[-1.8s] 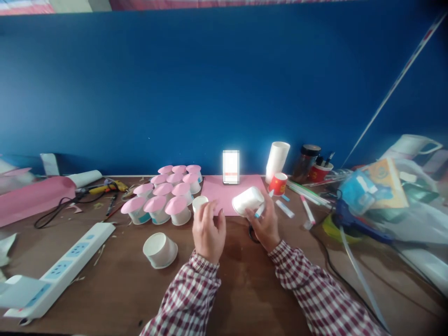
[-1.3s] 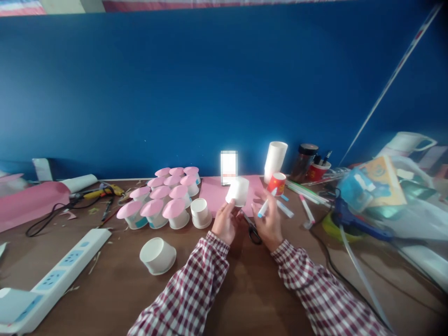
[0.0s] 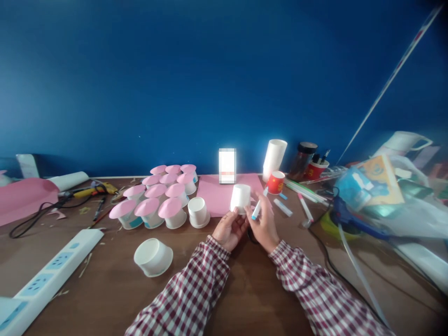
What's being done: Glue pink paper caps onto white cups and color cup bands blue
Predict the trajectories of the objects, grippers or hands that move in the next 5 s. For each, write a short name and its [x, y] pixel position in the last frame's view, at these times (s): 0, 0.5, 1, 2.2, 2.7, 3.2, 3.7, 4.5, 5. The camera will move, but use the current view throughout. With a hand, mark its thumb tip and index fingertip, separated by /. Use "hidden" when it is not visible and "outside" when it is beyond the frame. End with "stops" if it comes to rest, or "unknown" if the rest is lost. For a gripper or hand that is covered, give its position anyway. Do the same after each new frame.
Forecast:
white paper cup: [241, 199] [238, 199] [234, 198] [234, 199] [229, 198] [229, 197] [230, 198] [238, 200] [233, 199]
black-handled scissors: [250, 231] [250, 231] [250, 231] [250, 231] [250, 231] [251, 217] [256, 210] [274, 222] [274, 222]
left hand: [238, 209]/[241, 207] [233, 206]/[237, 205] [229, 204]/[234, 203] [227, 204]/[232, 202] [224, 203]/[226, 202] [224, 203]/[226, 202] [226, 205]/[228, 202] [232, 207]/[237, 205] [231, 206]/[231, 206]
right hand: [247, 208]/[253, 192] [245, 211]/[248, 195] [244, 212]/[246, 196] [246, 212]/[244, 198] [247, 217]/[249, 206] [255, 219]/[253, 210] [263, 215]/[255, 204] [245, 215]/[241, 203] [260, 204]/[258, 192]

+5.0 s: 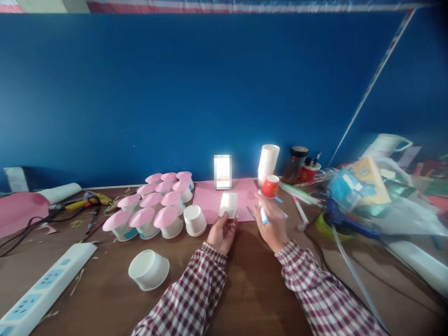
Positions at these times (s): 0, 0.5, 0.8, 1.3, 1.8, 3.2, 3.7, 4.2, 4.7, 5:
white marker with blue end: [262, 212] [260, 225] [257, 221] stops
right hand: [255, 210]/[253, 198] [251, 219]/[246, 213] [250, 217]/[247, 212] [249, 218]/[246, 216] [249, 218]/[246, 215] stops

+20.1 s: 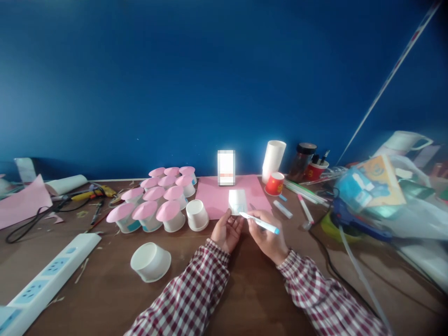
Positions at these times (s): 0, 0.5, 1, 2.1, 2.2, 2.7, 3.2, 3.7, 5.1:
left hand: [231, 210]/[231, 215] [231, 210]/[231, 213] [235, 212]/[234, 215] [234, 211]/[237, 211] [234, 212]/[237, 211] [235, 212]/[237, 212] stops

